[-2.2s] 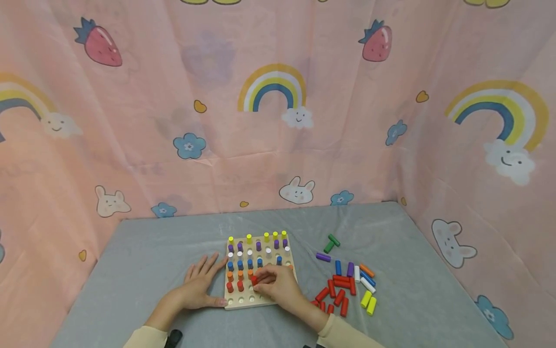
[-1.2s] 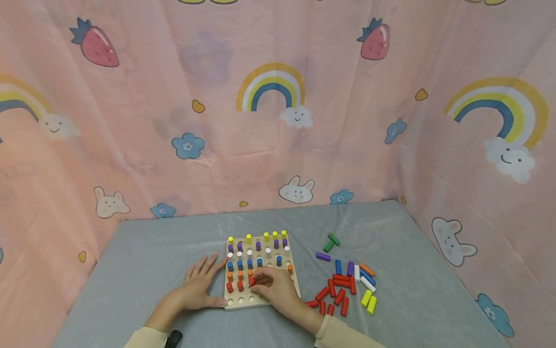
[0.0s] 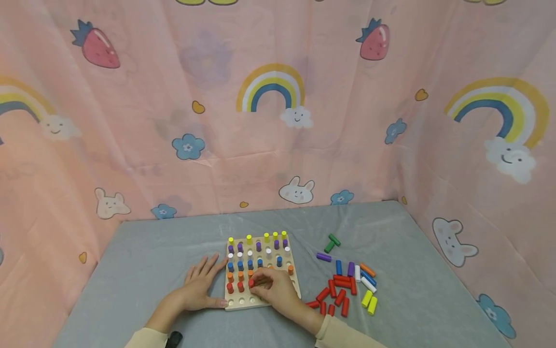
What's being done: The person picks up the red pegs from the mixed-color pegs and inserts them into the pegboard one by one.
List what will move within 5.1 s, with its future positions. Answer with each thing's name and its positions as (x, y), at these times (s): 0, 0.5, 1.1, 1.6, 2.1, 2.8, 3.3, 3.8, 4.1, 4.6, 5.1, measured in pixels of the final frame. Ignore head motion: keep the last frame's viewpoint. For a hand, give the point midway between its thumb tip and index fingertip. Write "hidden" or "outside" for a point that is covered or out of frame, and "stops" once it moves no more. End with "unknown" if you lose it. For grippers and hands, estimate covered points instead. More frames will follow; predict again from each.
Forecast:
right hand: (258, 284) (257, 284) (258, 281) (264, 281) (278, 282) (307, 279) (319, 285) (322, 293) stops

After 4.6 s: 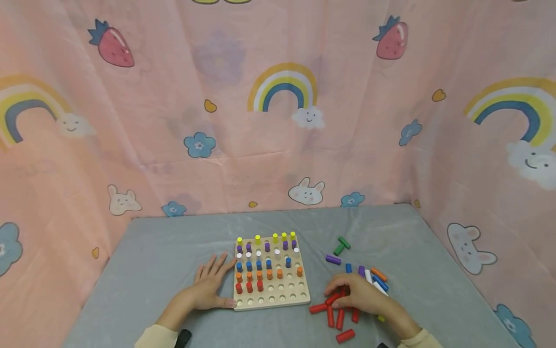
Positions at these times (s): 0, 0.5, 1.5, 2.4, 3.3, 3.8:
red wooden peg: (333, 299) (330, 298) (327, 293) (306, 288) (287, 282) (280, 280)
right hand: (334, 298) (331, 297) (328, 295) (309, 288) (291, 283) (284, 282)

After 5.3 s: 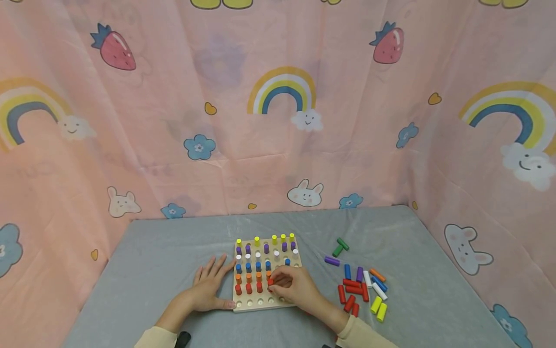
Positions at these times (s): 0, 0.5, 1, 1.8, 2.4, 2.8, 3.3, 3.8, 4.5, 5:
right hand: (277, 283) (277, 282) (277, 282) (285, 278) (311, 277) (330, 276) (348, 275) (355, 279) (350, 283) (350, 283)

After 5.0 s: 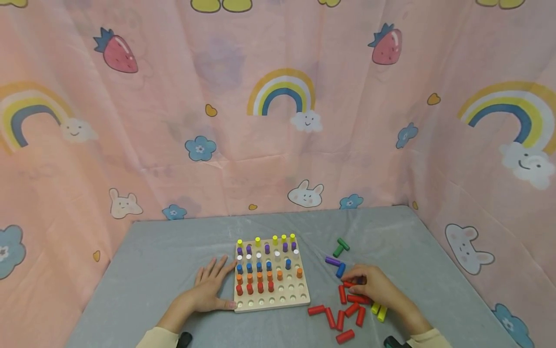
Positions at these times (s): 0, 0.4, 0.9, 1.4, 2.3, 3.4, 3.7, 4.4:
red wooden peg: (350, 283) (348, 282) (336, 280) (320, 281) (305, 284) (289, 285) (285, 284) (281, 280)
right hand: (351, 283) (349, 282) (338, 280) (322, 280) (306, 284) (293, 284) (290, 283) (285, 281)

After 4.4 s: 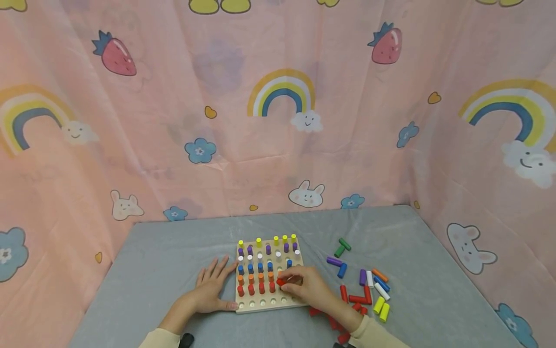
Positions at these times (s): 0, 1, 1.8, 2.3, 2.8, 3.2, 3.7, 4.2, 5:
right hand: (286, 281) (286, 282) (287, 282) (287, 282) (288, 281) (298, 274) (323, 267) (343, 272) (344, 290)

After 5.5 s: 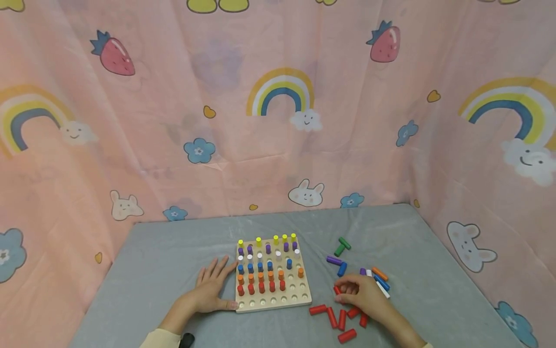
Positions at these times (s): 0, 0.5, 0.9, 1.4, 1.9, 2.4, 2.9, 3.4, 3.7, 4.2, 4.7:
red wooden peg: (338, 292) (337, 291) (337, 291) (335, 291) (336, 294) (336, 294) (333, 288) (324, 284) (318, 281) (310, 281) (304, 279)
right hand: (341, 290) (341, 290) (341, 289) (339, 288) (339, 292) (339, 292) (336, 286) (327, 282) (322, 281) (316, 279) (311, 278)

